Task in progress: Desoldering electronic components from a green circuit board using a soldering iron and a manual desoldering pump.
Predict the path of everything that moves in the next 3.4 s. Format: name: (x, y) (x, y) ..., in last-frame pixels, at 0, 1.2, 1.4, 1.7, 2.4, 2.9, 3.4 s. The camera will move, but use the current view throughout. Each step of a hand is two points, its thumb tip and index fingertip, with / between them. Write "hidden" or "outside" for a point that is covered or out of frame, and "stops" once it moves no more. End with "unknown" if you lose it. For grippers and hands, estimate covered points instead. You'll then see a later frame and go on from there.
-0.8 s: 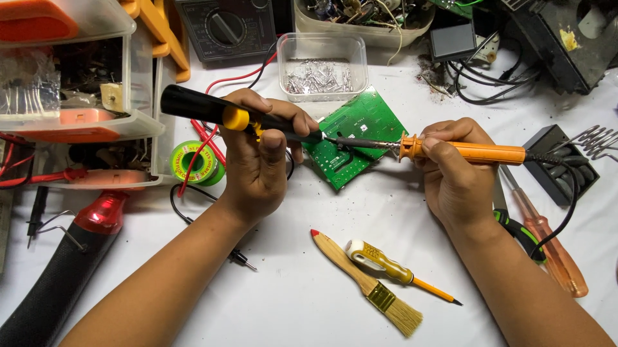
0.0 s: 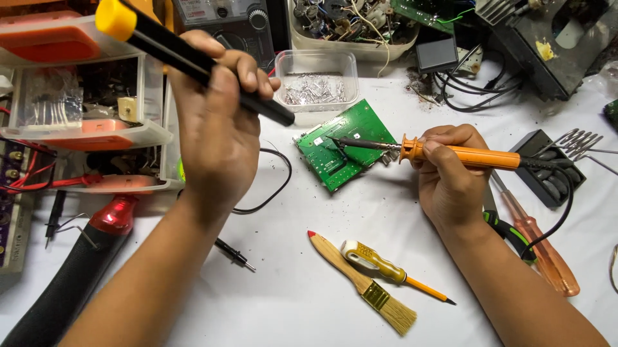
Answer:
black and yellow desoldering pump: (201, 67) (265, 5) (265, 14) (257, 20) (209, 59) (221, 105) (219, 104)
orange soldering iron: (435, 152) (437, 154) (436, 155) (436, 154) (428, 157) (417, 157) (419, 155)
left hand: (214, 72)/(219, 56) outside outside/(260, 3) outside/(252, 0) (221, 68)/(221, 48) (231, 116)/(230, 97) (230, 115)/(229, 97)
right hand: (431, 145)/(438, 146) (434, 148)/(440, 150) (433, 148)/(441, 151) (434, 148)/(440, 151) (424, 152)/(432, 153) (416, 152)/(422, 152) (420, 152)/(428, 152)

